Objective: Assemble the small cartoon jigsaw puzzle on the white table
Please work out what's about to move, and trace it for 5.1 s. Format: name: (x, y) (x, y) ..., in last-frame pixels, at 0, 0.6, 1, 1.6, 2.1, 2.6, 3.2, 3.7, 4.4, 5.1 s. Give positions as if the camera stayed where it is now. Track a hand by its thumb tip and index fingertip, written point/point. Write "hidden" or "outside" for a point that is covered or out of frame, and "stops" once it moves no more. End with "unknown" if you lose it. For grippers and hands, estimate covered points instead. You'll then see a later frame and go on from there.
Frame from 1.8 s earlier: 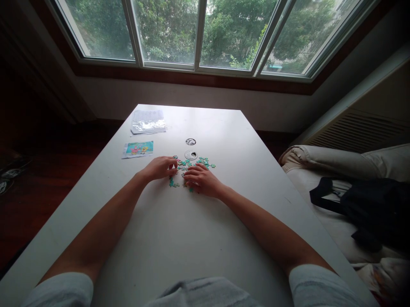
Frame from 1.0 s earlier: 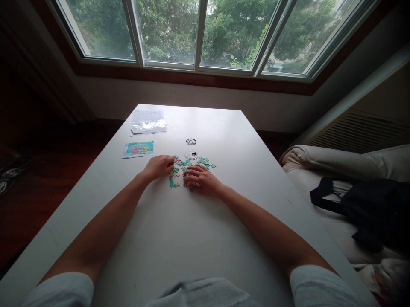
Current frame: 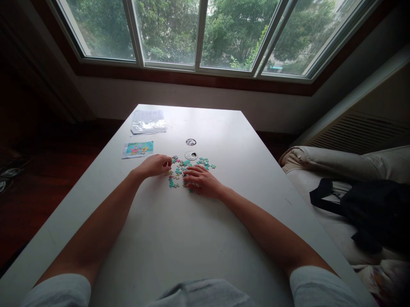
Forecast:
small yellowish jigsaw piece: (170, 165) (168, 170) (169, 173) (170, 174) (170, 174) hidden hidden hidden hidden hidden
left hand: (171, 168)/(169, 169) (165, 171)/(165, 171) (160, 177)/(162, 175) (171, 166)/(168, 168) (172, 164)/(175, 163) (174, 161)/(179, 159) (170, 160)/(173, 157) (173, 160)/(173, 158) (173, 161)/(174, 159) (169, 158)/(169, 156)
right hand: (188, 187)/(183, 182) (185, 192)/(177, 184) (186, 190)/(179, 185) (186, 188)/(180, 182) (186, 186)/(181, 183) (190, 172)/(187, 170) (182, 164)/(182, 160) (183, 164)/(184, 161) (181, 165)/(180, 162) (179, 166)/(180, 163)

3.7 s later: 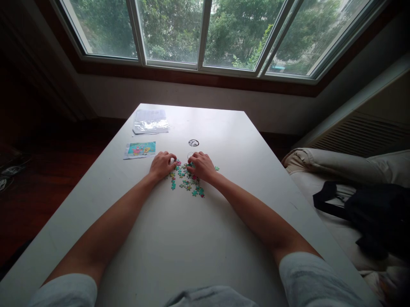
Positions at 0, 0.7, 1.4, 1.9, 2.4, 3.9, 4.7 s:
left hand: (177, 162)/(177, 160) (177, 164)/(178, 161) (172, 160)/(172, 158) (173, 160)/(175, 158) (179, 165)/(182, 163) (187, 172)/(191, 169) (192, 177)/(196, 176)
right hand: (188, 167)/(189, 164) (186, 167)/(184, 164) (183, 169)/(184, 166) (186, 161)/(186, 160) (194, 166)/(195, 165) (203, 170)/(201, 166) (203, 178)/(203, 173)

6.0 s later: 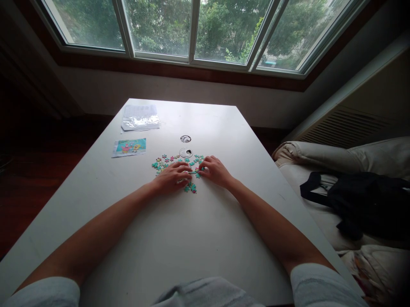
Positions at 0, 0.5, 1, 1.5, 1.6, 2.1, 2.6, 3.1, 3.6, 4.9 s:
small teal jigsaw piece: hidden hidden (193, 181) (197, 176) (196, 175) (199, 170) hidden hidden hidden hidden
left hand: (188, 182)/(193, 181) (188, 183)/(188, 181) (186, 183)/(187, 180) (187, 183)/(188, 182) (187, 182)/(188, 182) (188, 179)/(192, 177) (188, 182)/(194, 179) (188, 180)/(193, 179) (187, 180)/(192, 179) (188, 177)/(191, 168)
right hand: (199, 173)/(200, 171) (208, 170)/(209, 168) (194, 188)/(194, 184) (197, 180)/(196, 176) (196, 178)/(195, 176) (198, 173)/(197, 168) (197, 175)/(195, 171) (194, 179)/(192, 175) (198, 177)/(197, 175) (204, 166)/(201, 165)

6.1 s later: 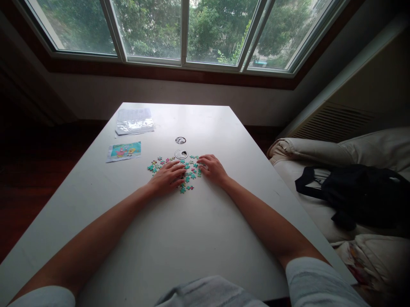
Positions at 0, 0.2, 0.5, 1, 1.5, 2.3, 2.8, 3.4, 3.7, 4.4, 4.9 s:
pile of small jigsaw pieces: (184, 172) (184, 172) (184, 172) (184, 172) (184, 172) (184, 172) (184, 172) (184, 172) (184, 172) (175, 176) (174, 172)
left hand: (184, 181)/(189, 172) (180, 176)/(184, 168) (172, 168)/(171, 160) (171, 166)/(175, 159) (155, 161)/(157, 156) (153, 169)/(153, 167) (155, 171)/(152, 168) (151, 165)/(148, 165) (148, 165)/(146, 164) (164, 174)/(167, 170) (172, 196)/(176, 176)
right hand: (201, 167)/(196, 165) (203, 165)/(200, 163) (197, 171)/(197, 166) (195, 172)/(193, 164) (194, 173)/(190, 165) (194, 174)/(190, 165) (194, 174)/(191, 166) (194, 174)/(191, 166) (194, 174)/(191, 166) (182, 189)/(177, 176) (184, 192)/(181, 172)

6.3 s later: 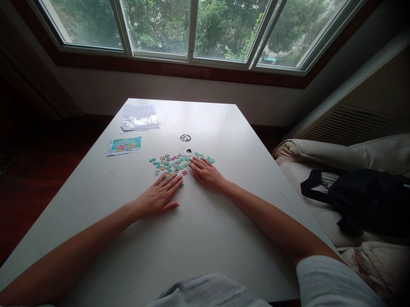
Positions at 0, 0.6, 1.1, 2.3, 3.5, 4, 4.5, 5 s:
left hand: (179, 205)/(185, 181) (175, 192)/(180, 176) (175, 189)/(179, 174) (175, 179)/(181, 172) (186, 182)/(191, 173) (188, 184)/(192, 175) (187, 185)/(192, 175) (184, 182)/(189, 175)
right hand: (194, 175)/(187, 164) (188, 177)/(183, 169) (192, 175)/(188, 174) (193, 168)/(192, 168) stops

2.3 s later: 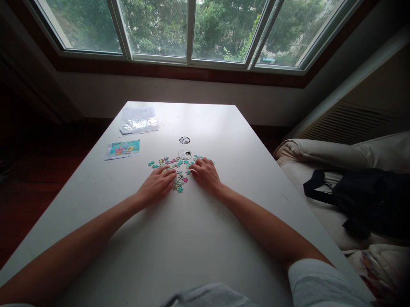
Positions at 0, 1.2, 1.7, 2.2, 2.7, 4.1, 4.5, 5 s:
left hand: (173, 183)/(179, 176) (184, 186)/(189, 177) (186, 188)/(190, 178) (185, 189)/(190, 179) (183, 186)/(187, 178) (165, 173)/(168, 174) (166, 174)/(168, 175) (170, 176)/(170, 177)

